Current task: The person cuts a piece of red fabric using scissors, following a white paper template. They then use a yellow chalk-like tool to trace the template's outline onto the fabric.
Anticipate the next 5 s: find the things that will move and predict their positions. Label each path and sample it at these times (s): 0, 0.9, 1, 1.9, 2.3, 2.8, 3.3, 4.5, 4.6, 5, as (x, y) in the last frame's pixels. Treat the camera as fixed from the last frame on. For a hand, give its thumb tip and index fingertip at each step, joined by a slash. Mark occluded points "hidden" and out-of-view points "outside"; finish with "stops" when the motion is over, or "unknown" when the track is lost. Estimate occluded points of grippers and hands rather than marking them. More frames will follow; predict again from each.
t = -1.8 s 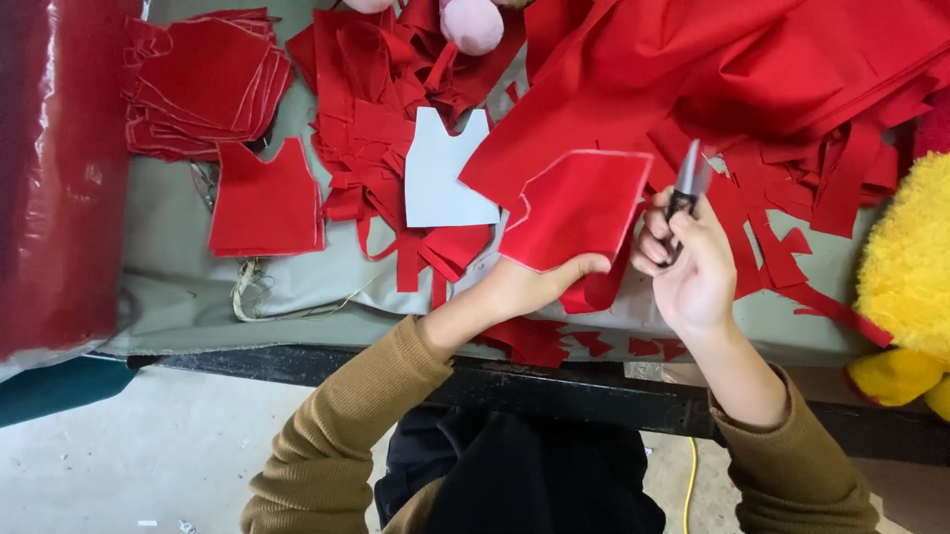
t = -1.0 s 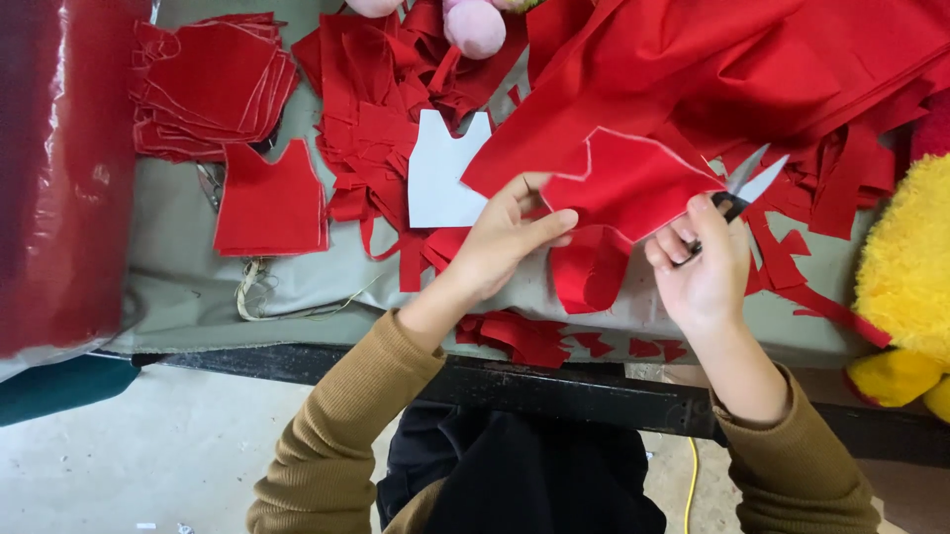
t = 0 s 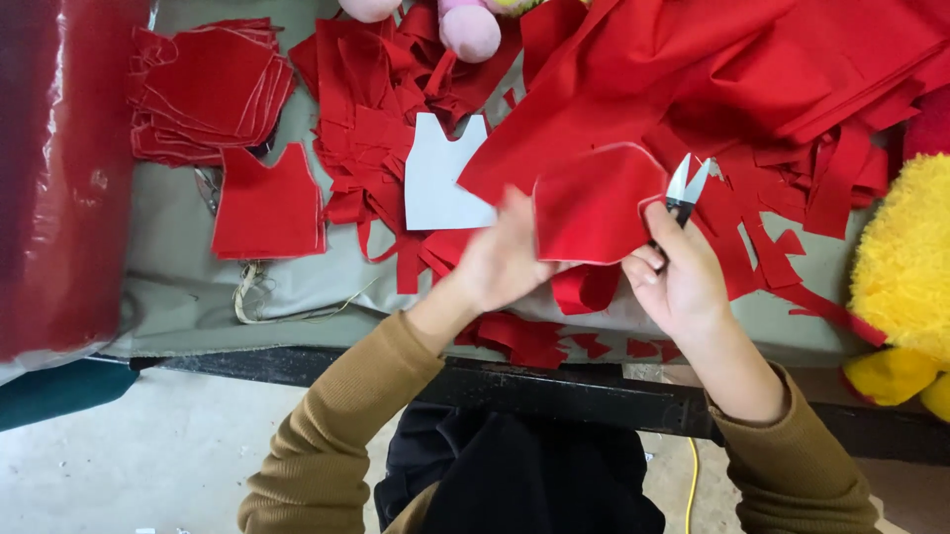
red vest-shaped fabric piece: (597, 205) (533, 177) (516, 173) (539, 188) (538, 190) (541, 190) (533, 190) (539, 192) (538, 193) (537, 182)
black-handled thread snips: (680, 205) (628, 231) (605, 241) (594, 242) (590, 248) (594, 247) (593, 245) (596, 250) (596, 250) (606, 239)
left hand: (519, 187)/(575, 189) (568, 207)/(569, 216) (560, 200)/(559, 201) (574, 216)/(569, 199) (571, 217)/(566, 197) (575, 218)/(566, 194) (572, 218)/(558, 189) (581, 221)/(571, 198) (583, 223)/(575, 202) (574, 218)/(564, 186)
right hand: (647, 206)/(647, 219) (626, 233)/(598, 231) (600, 254)/(574, 248) (579, 257)/(575, 235) (583, 261)/(580, 243) (593, 260)/(590, 246) (581, 257)/(575, 240) (587, 253)/(580, 244) (587, 253)/(580, 244) (605, 243)/(592, 253)

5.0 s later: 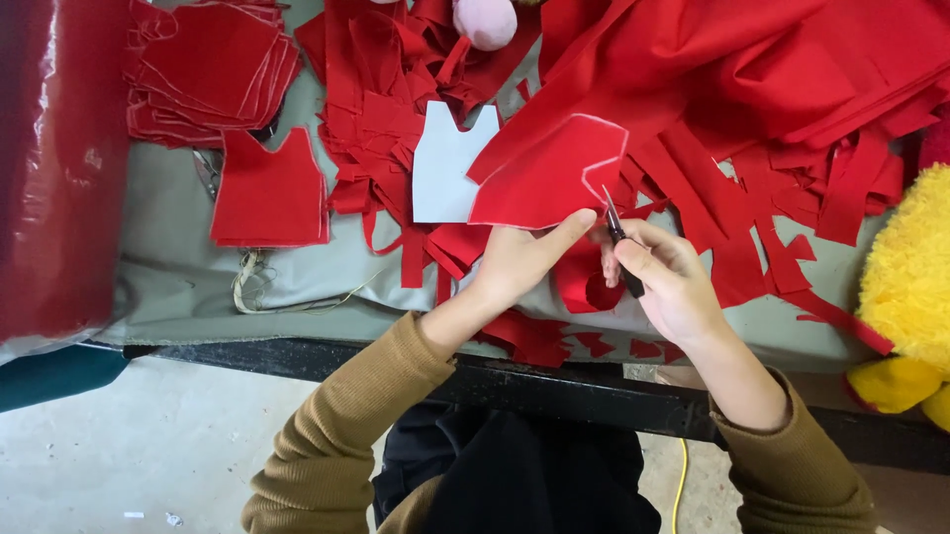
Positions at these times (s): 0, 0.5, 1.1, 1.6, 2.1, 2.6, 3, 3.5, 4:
red vest-shaped fabric piece: (552, 178) (557, 186) (559, 187) stops

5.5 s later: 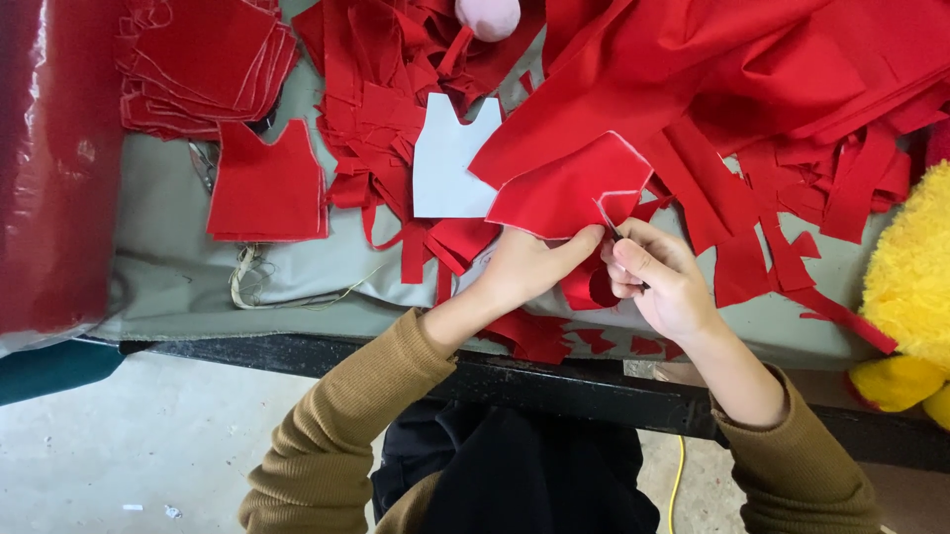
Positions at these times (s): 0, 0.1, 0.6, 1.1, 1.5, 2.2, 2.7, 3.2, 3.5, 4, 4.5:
black-handled thread snips: (619, 237) (620, 237) (622, 236) (622, 238) (625, 233) (629, 233) (631, 233) (633, 230) stops
left hand: (600, 226)/(590, 192) (598, 227)/(589, 194) (600, 231)/(590, 201) (603, 236)/(598, 207) (610, 232)/(599, 194) (625, 241)/(609, 203) (607, 215)/(587, 183) (607, 215)/(587, 184) (601, 221)/(584, 186) (605, 227)/(587, 191) (604, 227)/(588, 189)
right hand: (618, 245)/(612, 261) (618, 246)/(613, 264) (618, 242)/(610, 257) (619, 247)/(608, 256) (624, 243)/(612, 246) (627, 240)/(613, 239) (628, 239)/(618, 246) (631, 236)/(621, 246) (631, 236)/(623, 248) (633, 229)/(625, 241) (634, 230)/(624, 240)

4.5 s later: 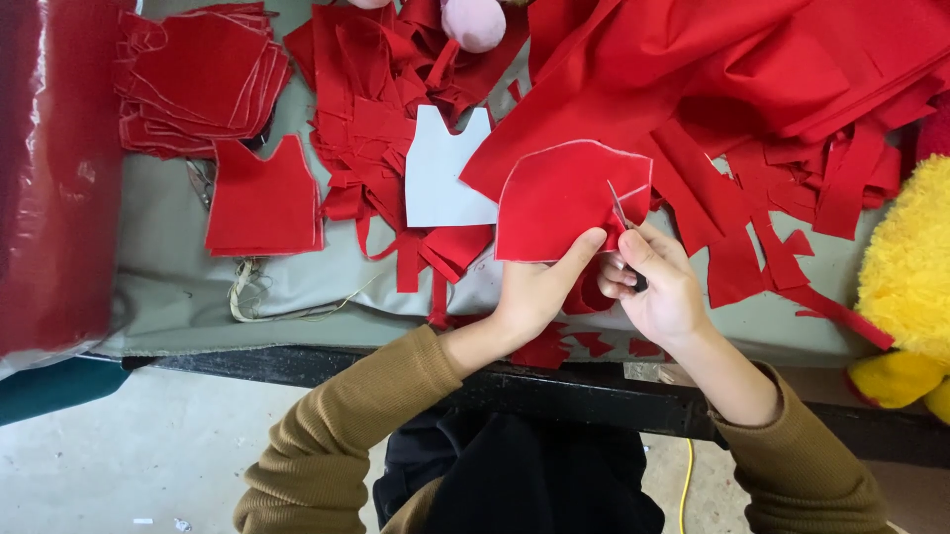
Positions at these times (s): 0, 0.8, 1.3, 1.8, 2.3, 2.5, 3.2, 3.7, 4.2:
red vest-shaped fabric piece: (570, 199) (577, 206) (568, 219) (572, 236) (586, 241) (587, 241) (588, 237) (574, 236) (575, 238)
black-handled thread snips: (628, 230) (635, 227) (622, 245) (617, 244) (620, 238) (622, 236) (629, 230) (612, 242) (611, 245)
left hand: (593, 233)/(577, 195) (601, 242)/(577, 199) (546, 197)/(550, 155) (590, 224)/(584, 219) (600, 228)/(591, 222) (607, 225)/(596, 231) (609, 226)/(605, 231) (581, 229)/(576, 225) (595, 231)/(594, 234)
right hand: (624, 234)/(615, 244) (633, 231)/(622, 241) (621, 253)/(603, 252) (616, 250)/(596, 251) (616, 247)/(598, 247) (618, 243)/(598, 240) (625, 233)/(608, 239) (616, 250)/(603, 264) (613, 253)/(598, 262)

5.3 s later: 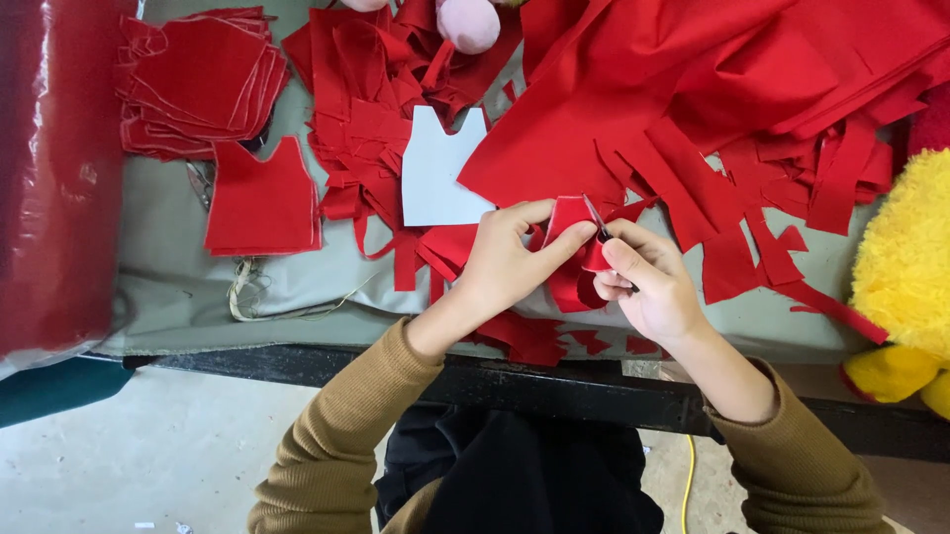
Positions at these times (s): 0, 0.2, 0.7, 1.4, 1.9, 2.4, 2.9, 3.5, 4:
red vest-shaped fabric piece: (568, 234) (569, 234) (546, 219) (538, 272) (553, 280) stops
black-handled thread snips: (606, 237) (608, 235) (628, 214) (595, 243) (595, 244) (596, 243) (596, 242) (599, 243) (603, 238)
left hand: (590, 227)/(593, 225) (594, 231)/(592, 230) (565, 200)/(576, 191) (573, 232)/(576, 268) (575, 240)/(585, 264) (576, 232)/(584, 258) stops
right hand: (607, 244)/(591, 252) (609, 245)/(590, 250) (629, 225)/(609, 218) (601, 250)/(587, 265) (597, 251)/(577, 261) (595, 251)/(578, 257) (591, 247)/(577, 254) (588, 246)/(579, 255) (600, 246)/(585, 258)

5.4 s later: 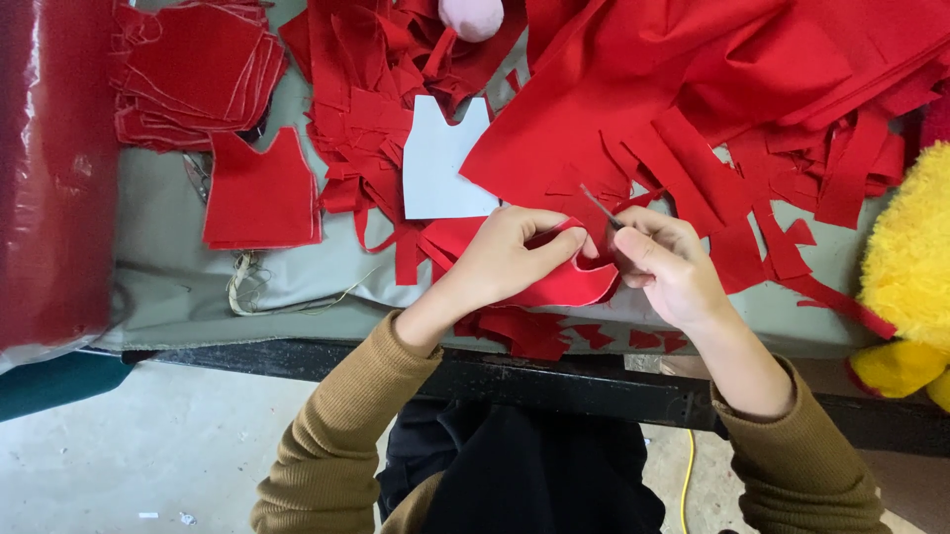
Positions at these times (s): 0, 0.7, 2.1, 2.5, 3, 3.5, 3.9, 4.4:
red vest-shaped fabric piece: (561, 273) (567, 264) (592, 222) (584, 200) (574, 183) (554, 172) (565, 184) (556, 179)
black-handled thread snips: (616, 224) (613, 222) (686, 192) (686, 191) (657, 220) (704, 207) (706, 210) (691, 210)
left hand: (581, 231)/(597, 254) (582, 218)/(592, 214) (526, 162)/(570, 174) (573, 205)/(575, 181) (565, 197)/(566, 168) (529, 175)/(532, 149) stops
right hand: (616, 233)/(607, 245) (614, 232)/(601, 241) (651, 195)/(664, 209) (653, 204)/(650, 202) (606, 222)/(618, 235) (674, 191)/(640, 209) (652, 198)/(648, 207) (649, 202)/(635, 196)

